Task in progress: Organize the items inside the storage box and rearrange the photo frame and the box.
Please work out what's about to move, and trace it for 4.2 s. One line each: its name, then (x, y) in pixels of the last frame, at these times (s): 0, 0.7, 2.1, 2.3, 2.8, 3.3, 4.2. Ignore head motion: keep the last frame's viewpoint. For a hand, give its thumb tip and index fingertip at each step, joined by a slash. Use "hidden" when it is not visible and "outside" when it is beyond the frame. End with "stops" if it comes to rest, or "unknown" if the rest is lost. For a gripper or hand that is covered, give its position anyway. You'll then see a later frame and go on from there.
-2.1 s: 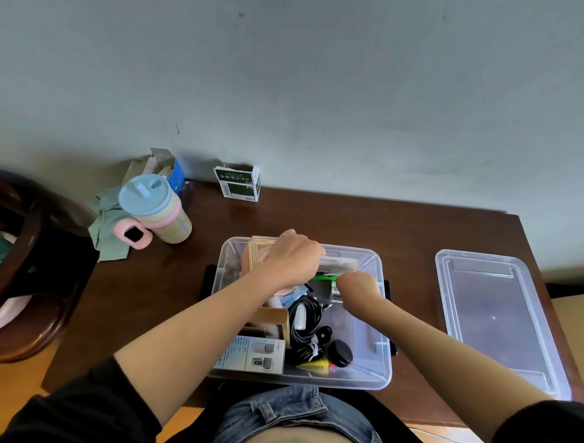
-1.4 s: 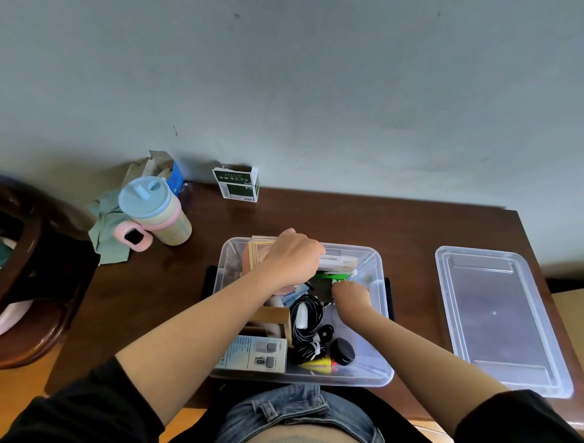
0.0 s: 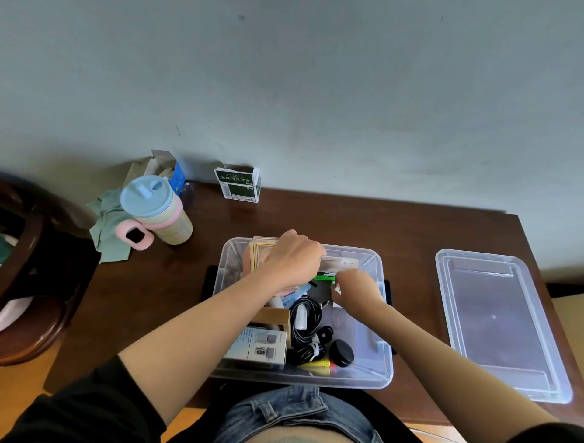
coiled black cable with white charger: (305, 316) (305, 316) (305, 316) (311, 339) (315, 330) stops
left hand: (311, 249)/(310, 265) (315, 249)/(309, 264) (311, 252)/(320, 254) (311, 251)/(324, 250) (307, 250)/(318, 256) (306, 249)/(314, 260) (309, 249)/(321, 252)
right hand: (337, 284)/(340, 290) (348, 308)/(342, 306) (315, 295)/(306, 292) (302, 323)/(316, 306) (295, 300)/(311, 286) (297, 305)/(308, 313) (301, 305)/(302, 303)

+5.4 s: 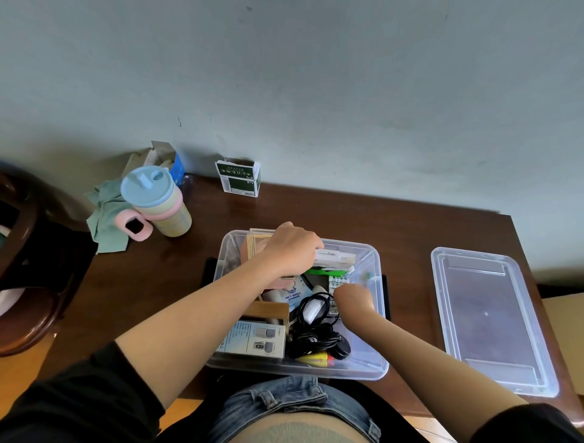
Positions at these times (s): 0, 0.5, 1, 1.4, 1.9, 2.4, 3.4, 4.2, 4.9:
coiled black cable with white charger: (314, 311) (314, 311) (314, 311) (318, 316) (328, 307) (350, 271) (316, 264) (305, 270) (248, 305)
left hand: (307, 240)/(312, 255) (308, 241)/(317, 253) (309, 240)/(309, 257) (309, 240)/(306, 257) (308, 240)/(307, 259) (316, 272)/(325, 245) (301, 276)/(286, 258) (313, 248)/(306, 234) (298, 254)/(291, 236)
right hand: (353, 304)/(345, 308) (345, 298)/(337, 299) (339, 300)/(324, 286) (317, 316)/(313, 291) (308, 305)/(312, 296) (311, 265)/(316, 274) (333, 292)/(329, 283) (342, 262)/(337, 263) (305, 259)/(296, 251)

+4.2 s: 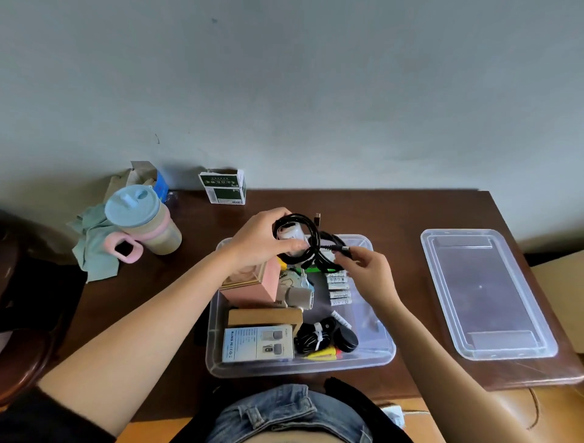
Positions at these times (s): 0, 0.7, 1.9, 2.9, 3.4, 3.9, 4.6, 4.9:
coiled black cable with white charger: (303, 241) (283, 250) (273, 251) (271, 233) stops
white and grey pocket microscope: (296, 296) (296, 296) (296, 296) (296, 296) (299, 317) (301, 332) stops
black cord bundle with white tie: (313, 337) (313, 337) (313, 337) (313, 337) (323, 341) (321, 346) (321, 343) (318, 313)
left hand: (307, 244)/(298, 231) (293, 252)/(284, 236) (282, 248)/(269, 239) (277, 224)/(267, 222) (278, 226)/(267, 225) stops
right hand: (337, 255)/(332, 256) (300, 256)/(290, 249) (325, 295)/(329, 307) (298, 293)/(299, 299) (306, 323)/(307, 317) (307, 331)/(305, 323) (327, 331)/(313, 313) (327, 303)/(311, 288)

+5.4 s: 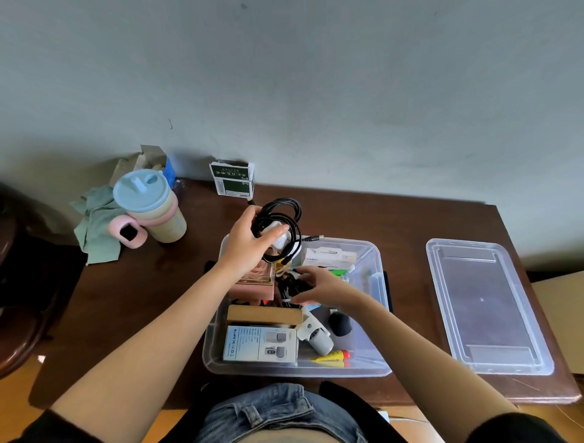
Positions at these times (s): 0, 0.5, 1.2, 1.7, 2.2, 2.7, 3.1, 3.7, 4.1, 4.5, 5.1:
white and grey pocket microscope: (315, 333) (315, 333) (315, 333) (315, 333) (301, 347) (310, 332) (320, 331) (315, 327) (328, 312) (324, 285) (324, 285)
right hand: (295, 304)/(292, 276) (333, 320)/(342, 306) (331, 298)/(333, 307) (338, 319)/(335, 324) (314, 330)/(308, 333) (307, 334)/(309, 330) (357, 318)/(346, 314) (306, 332)/(322, 319) (313, 305)/(337, 320) (327, 312)/(330, 318) (270, 310)/(278, 296)

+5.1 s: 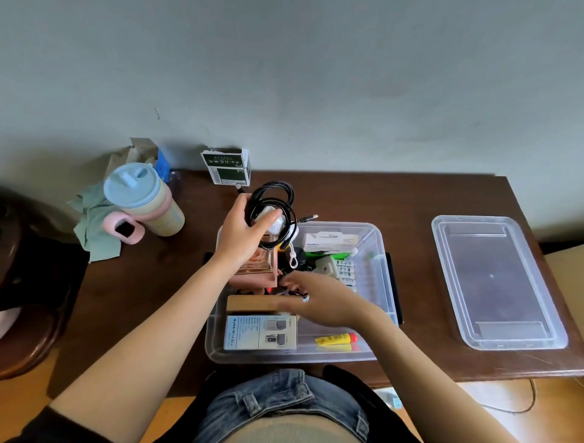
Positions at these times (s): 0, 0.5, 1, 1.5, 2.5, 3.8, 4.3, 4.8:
coiled black cable with white charger: (272, 215) (271, 214) (268, 213) (267, 214) (274, 222) (292, 242) (298, 256) (298, 249)
light blue product box: (261, 332) (264, 324) (328, 319) (326, 345) stops
wooden photo frame: (261, 303) (255, 298) (311, 296) (312, 313) stops
left hand: (278, 210)/(266, 203) (278, 207)/(264, 201) (272, 208)/(262, 202) (273, 207)/(261, 201) (275, 219)/(263, 215) (299, 240)/(285, 228) (286, 244)/(284, 221) (317, 288)/(317, 267)
right hand: (268, 300)/(277, 284) (276, 337)/(253, 284) (342, 335)/(321, 290) (266, 310)/(259, 313) (278, 321)/(274, 321) (280, 332)/(288, 330) (279, 320)/(277, 323) (323, 283)/(314, 278)

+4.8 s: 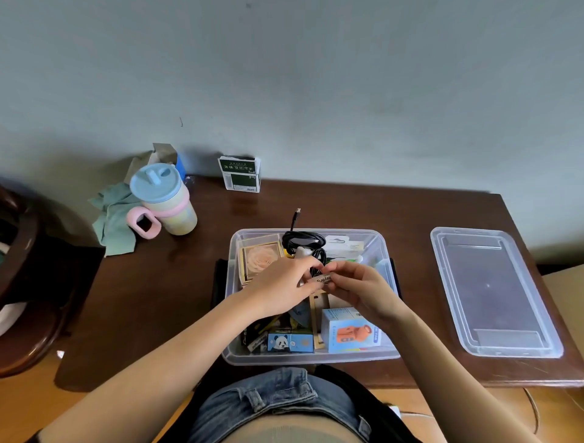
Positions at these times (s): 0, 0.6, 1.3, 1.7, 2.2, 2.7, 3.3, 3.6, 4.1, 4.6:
light blue product box: (351, 331) (365, 331) (363, 334) (352, 310) (343, 260) (329, 238) (291, 217) (285, 211) stops
wooden photo frame: (325, 312) (370, 295) (367, 308) (350, 277) (336, 239) (331, 249) (298, 243) (293, 236) stops
small panda print box: (290, 343) (290, 343) (290, 343) (290, 343) (290, 343) (290, 343) (278, 337) (282, 327) (319, 287) (318, 284)
white AA battery: (320, 279) (367, 268) hidden hidden hidden hidden hidden hidden hidden hidden
left hand: (324, 281)/(324, 263) (369, 304)/(349, 284) (341, 349)/(342, 311) (343, 331)/(326, 281) (325, 267)/(310, 230) (306, 240)/(298, 218) (272, 215)/(271, 212) (271, 209)/(265, 206) (263, 209)/(262, 207) (266, 208)/(262, 208)
right hand: (329, 278)/(322, 272) (365, 270)/(362, 262) (364, 290)/(367, 293) (358, 296)/(351, 292) (356, 315)/(351, 307) (341, 316)/(343, 310) (286, 347)/(279, 319) (286, 328)/(281, 311) (325, 286)/(329, 292) (314, 298)/(312, 306)

